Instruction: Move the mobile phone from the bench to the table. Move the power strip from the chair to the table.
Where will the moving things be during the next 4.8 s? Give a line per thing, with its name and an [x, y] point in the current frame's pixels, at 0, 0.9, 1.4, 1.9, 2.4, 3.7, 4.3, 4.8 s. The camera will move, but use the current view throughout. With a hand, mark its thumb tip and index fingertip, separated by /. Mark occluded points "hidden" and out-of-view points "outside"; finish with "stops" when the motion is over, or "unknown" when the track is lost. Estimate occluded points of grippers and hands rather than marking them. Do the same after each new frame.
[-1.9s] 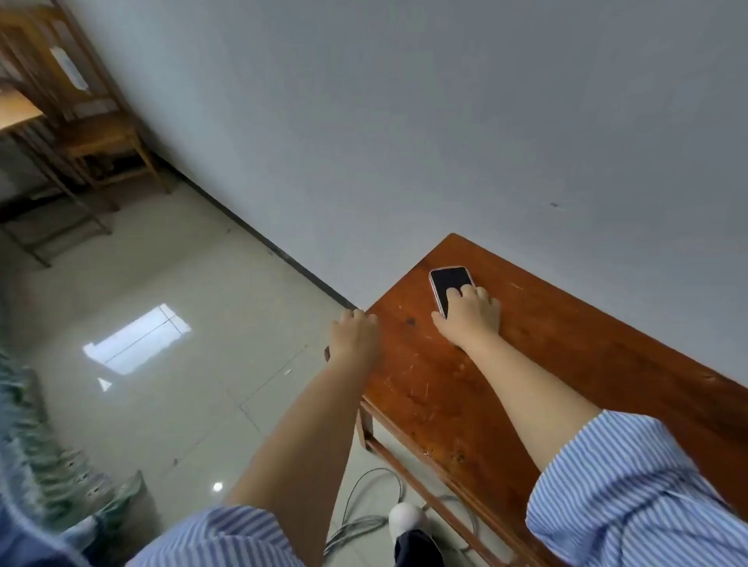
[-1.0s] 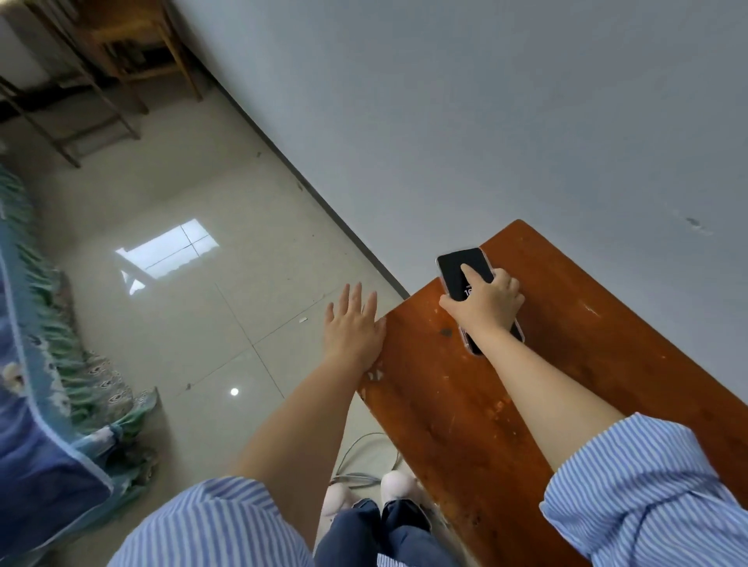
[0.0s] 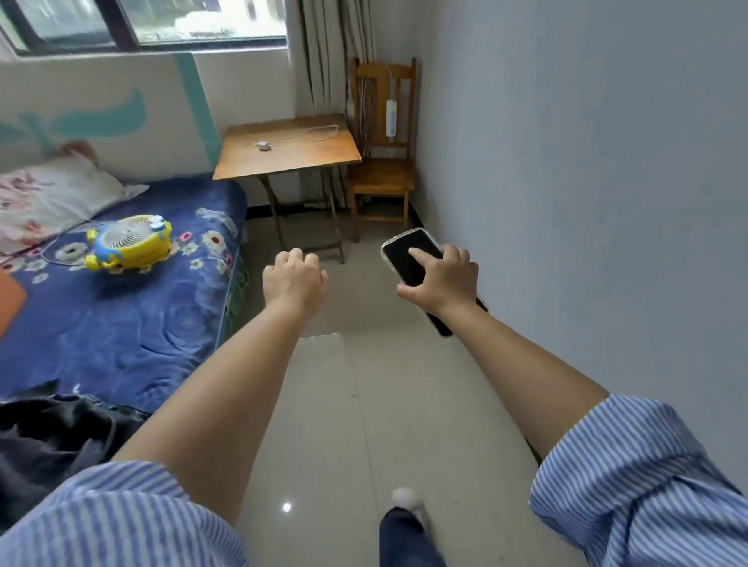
black phone in a clear case: [429, 278] [290, 114] [258, 118] [239, 148] [240, 163] stops
left hand: [319, 269]/[307, 264] [222, 124]/[217, 123] [213, 126]/[210, 129] [210, 156]/[209, 159] [226, 175]/[218, 171] [312, 97]/[312, 89] [362, 62]/[363, 57] [382, 70]/[381, 75]
right hand: [397, 285]/[411, 249] [272, 114]/[278, 100] [246, 120]/[248, 112] [229, 150]/[231, 143] [231, 165]/[233, 159] [338, 89]/[341, 86] [387, 52]/[390, 51] [397, 62]/[395, 60]

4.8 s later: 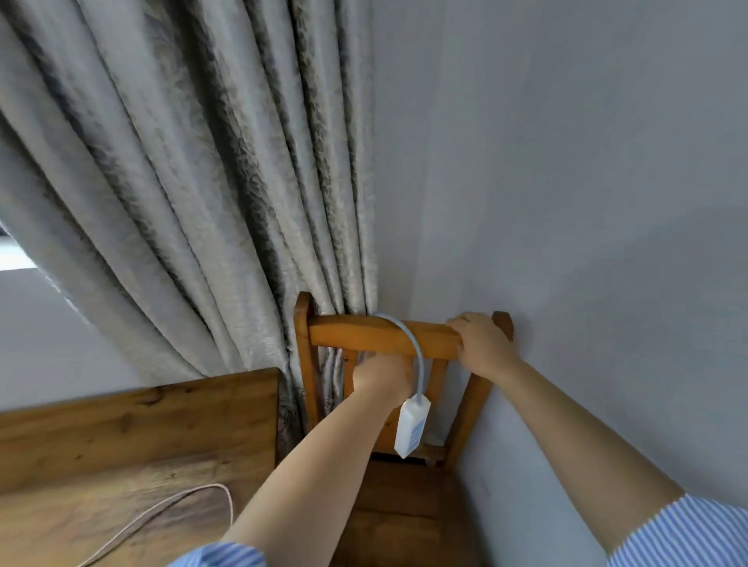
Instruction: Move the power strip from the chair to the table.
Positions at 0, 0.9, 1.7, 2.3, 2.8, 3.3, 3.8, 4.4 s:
white power strip with blue sockets: [411, 426] [358, 440] [277, 404] [224, 458] outside outside outside [58, 543]
left hand: [402, 368]/[397, 370] [338, 309]/[345, 324] [266, 282]/[272, 272] [236, 337]/[239, 345] outside/[6, 509] outside outside outside/[46, 525]
right hand: [455, 342]/[444, 320] [415, 333]/[417, 328] [368, 323]/[356, 319] [364, 342]/[355, 313] [119, 518]/[119, 479] outside outside [206, 493]/[195, 480]

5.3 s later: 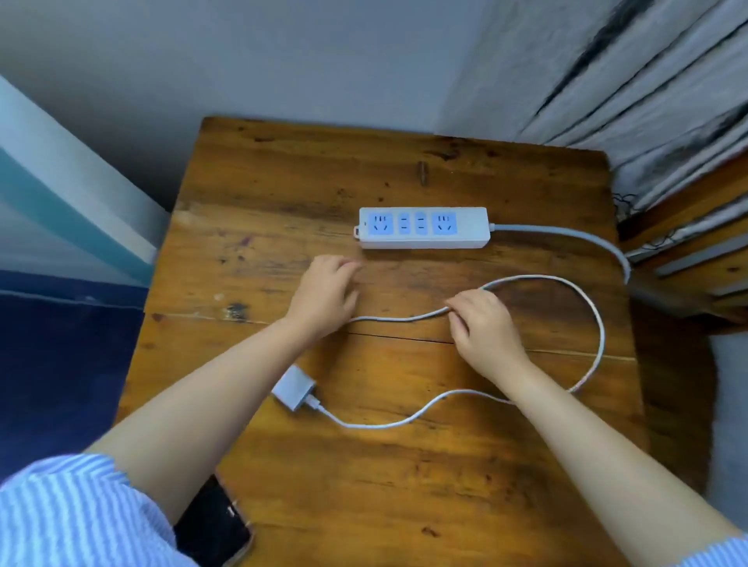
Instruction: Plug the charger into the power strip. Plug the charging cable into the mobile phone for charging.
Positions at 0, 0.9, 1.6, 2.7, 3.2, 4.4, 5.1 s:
black phone in a clear case: [213, 526] [213, 526] [213, 526] [213, 526] [213, 526] [145, 563] outside
white charger plug: [293, 387] [384, 328] [428, 217] [418, 211] [417, 204] [421, 210] [421, 210]
white charging cable: [549, 286] [557, 306] [484, 289] [458, 296] [454, 297] [431, 391] outside
left hand: [352, 289]/[354, 263] [272, 368]/[272, 335] [345, 313]/[334, 282] [345, 311]/[333, 280] [350, 307]/[336, 277] [180, 525]/[227, 465] outside/[192, 548]
right hand: [458, 323]/[451, 312] [388, 348]/[396, 311] [441, 228]/[432, 204] [420, 229]/[416, 208] [416, 240]/[420, 214] [283, 478]/[292, 472] outside

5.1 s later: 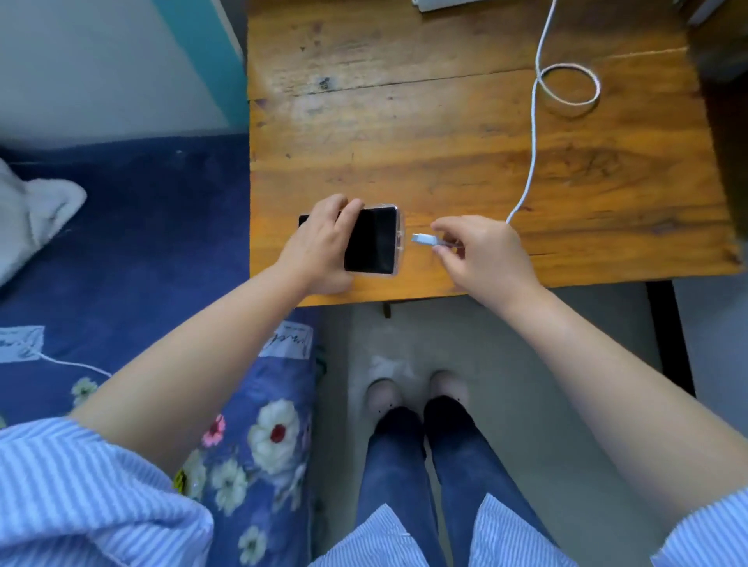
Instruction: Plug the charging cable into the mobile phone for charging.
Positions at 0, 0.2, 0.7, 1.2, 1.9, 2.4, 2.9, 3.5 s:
black phone in a clear case: [353, 240] [369, 248] [391, 259] [387, 259] [385, 264] [343, 224] [336, 157] [315, 144]
white charging cable: [535, 99] [551, 108] [566, 121] [566, 121] [556, 120] [552, 88] [575, 49] [556, 34]
left hand: [352, 275]/[355, 202] [359, 285]/[367, 206] [380, 299]/[380, 220] [376, 298]/[376, 218] [371, 300]/[380, 218] [339, 260]/[346, 189] [339, 188]/[341, 133] [322, 174]/[330, 111]
right hand: [439, 238]/[432, 225] [449, 242]/[444, 236] [473, 256]/[466, 248] [460, 252]/[451, 245] [451, 264]/[445, 262] [463, 216]/[449, 203] [461, 166]/[447, 153] [424, 172]/[418, 134]

